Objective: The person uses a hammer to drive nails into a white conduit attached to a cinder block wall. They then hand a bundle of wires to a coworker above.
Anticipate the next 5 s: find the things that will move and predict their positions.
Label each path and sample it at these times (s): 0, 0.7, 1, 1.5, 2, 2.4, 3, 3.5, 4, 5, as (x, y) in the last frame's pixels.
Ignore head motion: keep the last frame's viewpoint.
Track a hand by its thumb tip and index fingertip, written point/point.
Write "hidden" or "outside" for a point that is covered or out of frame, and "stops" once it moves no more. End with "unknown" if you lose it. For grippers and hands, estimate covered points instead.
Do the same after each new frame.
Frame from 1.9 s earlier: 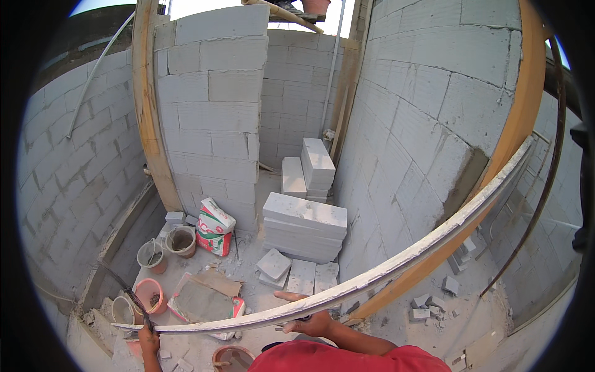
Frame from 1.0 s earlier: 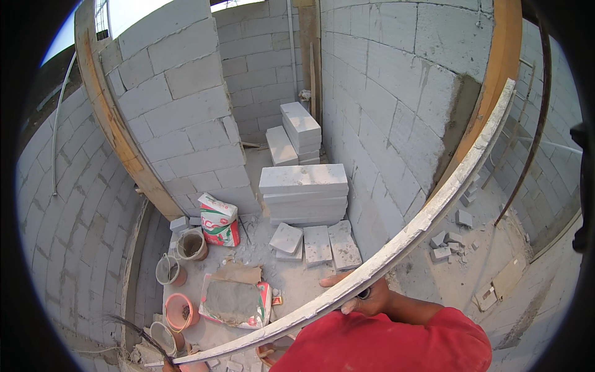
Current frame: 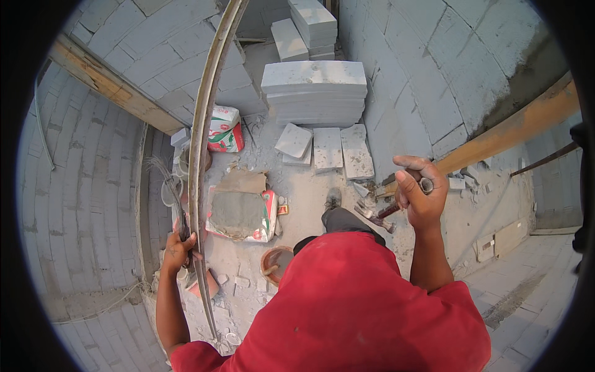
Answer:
long white metal channel strip: (202, 121) (297, 41) (304, 27) outside outside hidden hidden hidden hidden hidden
claw hammer: (389, 210) (413, 125) (395, 96) outside outside outside outside outside outside (414, 37)
bundle of dark tie wires: (179, 209) (275, 96) (283, 54) outside outside outside outside outside outside (300, 18)
left hand: (193, 234)/(195, 238) (278, 137)/(274, 138) (285, 112)/(280, 113) (280, 28)/(282, 24) (275, 2)/(272, 3) outside outside outside outside (333, 50)/(328, 60)
right hand: (398, 172)/(395, 161) (418, 104)/(416, 101) (403, 74)/(402, 74) outside outside outside outside outside outside (408, 21)/(414, 27)

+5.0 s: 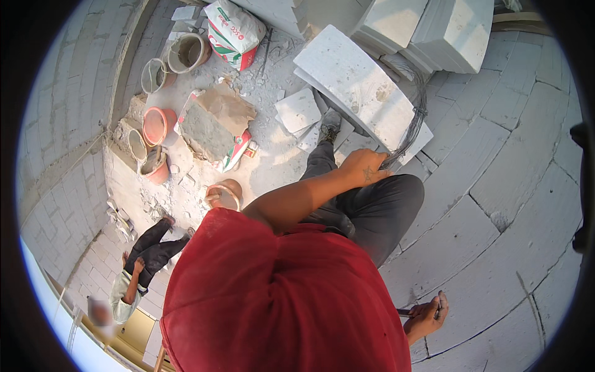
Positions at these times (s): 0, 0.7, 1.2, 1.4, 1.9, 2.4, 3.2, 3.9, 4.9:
claw hammer: (405, 312) (339, 253) (270, 267) (299, 277) (331, 280) outside outside outside outside
bundle of dark tie wires: (415, 126) (352, 73) (338, 91) (332, 96) (332, 96) hidden hidden hidden hidden
left hand: (394, 175)/(381, 162) (327, 98)/(317, 90) (330, 111)/(320, 106) (317, 214)/(291, 221) (323, 301)/(331, 289) (492, 358)/(493, 343) (478, 364)/(479, 369) (485, 365)/(499, 366) (485, 365)/(494, 365)
right hand: (440, 296)/(439, 293) (370, 276)/(371, 273) (296, 274)/(299, 272) (291, 286)/(299, 286) (281, 273)/(296, 273) (366, 357)/(369, 353) (470, 369)/outside (475, 362)/(469, 370) outside

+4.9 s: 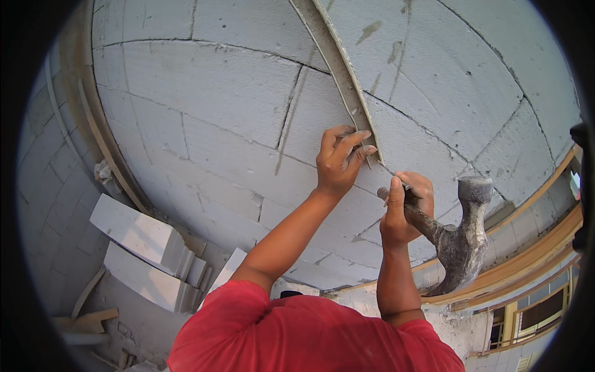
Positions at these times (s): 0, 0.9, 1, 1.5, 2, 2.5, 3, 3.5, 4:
long white metal channel strip: (327, 46) (324, 44) (324, 46) (330, 66) (334, 79) (328, 78) (328, 74) hidden hidden
claw hammer: (437, 232) (421, 149) (436, 168) (410, 137) (413, 170) (412, 167) (402, 159) (366, 150) (363, 139)
left hand: (369, 147)/(363, 134) (369, 134)/(331, 102) (372, 133)/(340, 105) (371, 132)/(350, 113) (366, 130)/(349, 132) (371, 131)/(353, 131) (369, 134)/(359, 131) (356, 148)/(362, 136) (347, 165)/(347, 138)
right hand: (394, 181)/(398, 176) (386, 149)/(387, 148) (390, 152)/(395, 149) (376, 150)/(383, 154) (371, 170)/(379, 169) (374, 167)/(380, 166) (370, 163)/(376, 162) (363, 164)/(369, 169) (357, 157)/(366, 159)

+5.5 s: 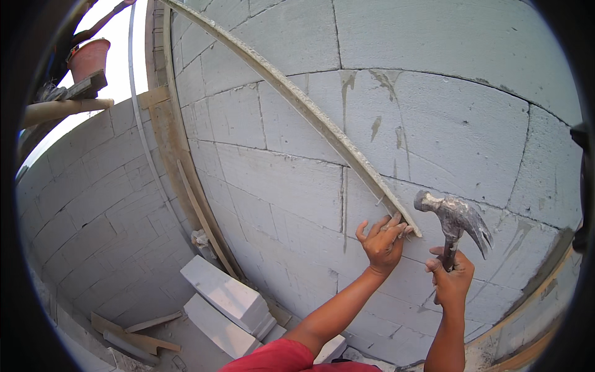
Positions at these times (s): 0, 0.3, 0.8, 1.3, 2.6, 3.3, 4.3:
long white metal channel strip: (297, 98) (332, 135) (368, 165) (382, 166) (376, 155) (377, 156) hidden
claw hammer: (452, 237) (482, 256) (468, 257) (457, 249) (456, 240) (464, 240) (462, 232)
left hand: (406, 229)/(403, 225) (410, 226)/(405, 225) (411, 225)/(408, 223) (414, 218)/(409, 208) (417, 218)/(410, 208) (431, 232)/(407, 206) unknown
right hand: (426, 259)/(433, 252) (472, 272)/(460, 270) (462, 284)/(466, 269) (460, 278)/(461, 248) (467, 264)/(465, 245) (467, 272)/(470, 244) (462, 265)/(465, 239)

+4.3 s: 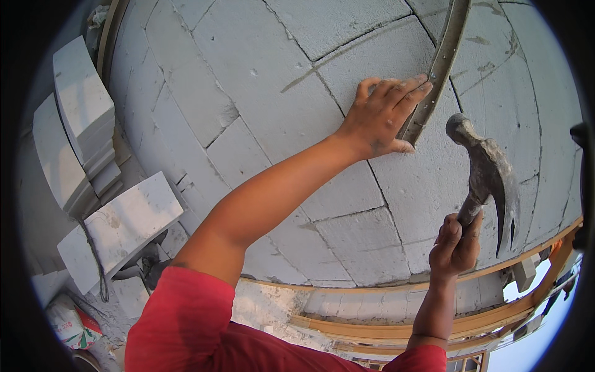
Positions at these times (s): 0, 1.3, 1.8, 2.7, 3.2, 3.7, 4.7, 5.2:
claw hammer: (480, 186) (473, 197) (440, 192) (424, 182) (354, 267) (254, 299) (257, 243) (212, 241)
right hand: (454, 216)/(474, 194) (433, 227)/(460, 206) (410, 205)/(431, 194) (396, 201)/(413, 191) (337, 287)/(347, 279) (254, 320)/(260, 312) (257, 269)/(260, 258) (227, 254)/(227, 246)

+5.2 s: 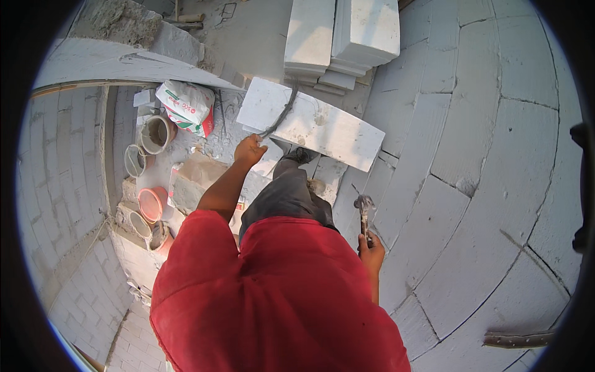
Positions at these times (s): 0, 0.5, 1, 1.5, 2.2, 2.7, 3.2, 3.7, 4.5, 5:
claw hammer: (364, 219) (351, 138) (353, 149) hidden hidden hidden hidden hidden (364, 176) (364, 176)
bundle of dark tie wires: (281, 116) (287, 110) (322, 34) hidden hidden hidden hidden hidden hidden hidden
left hand: (268, 148)/(261, 140) (282, 130)/(272, 123) (333, 87)/(329, 58) unknown
right hand: (361, 237)/(366, 232) (350, 156)/(357, 148) (340, 172)/(344, 167) (367, 173)/(370, 171) (367, 208)/(365, 208) (379, 238)/(379, 233) (394, 246)/(395, 240) (397, 250)/(400, 243) (391, 262)/(390, 254) (411, 311)/(413, 305)

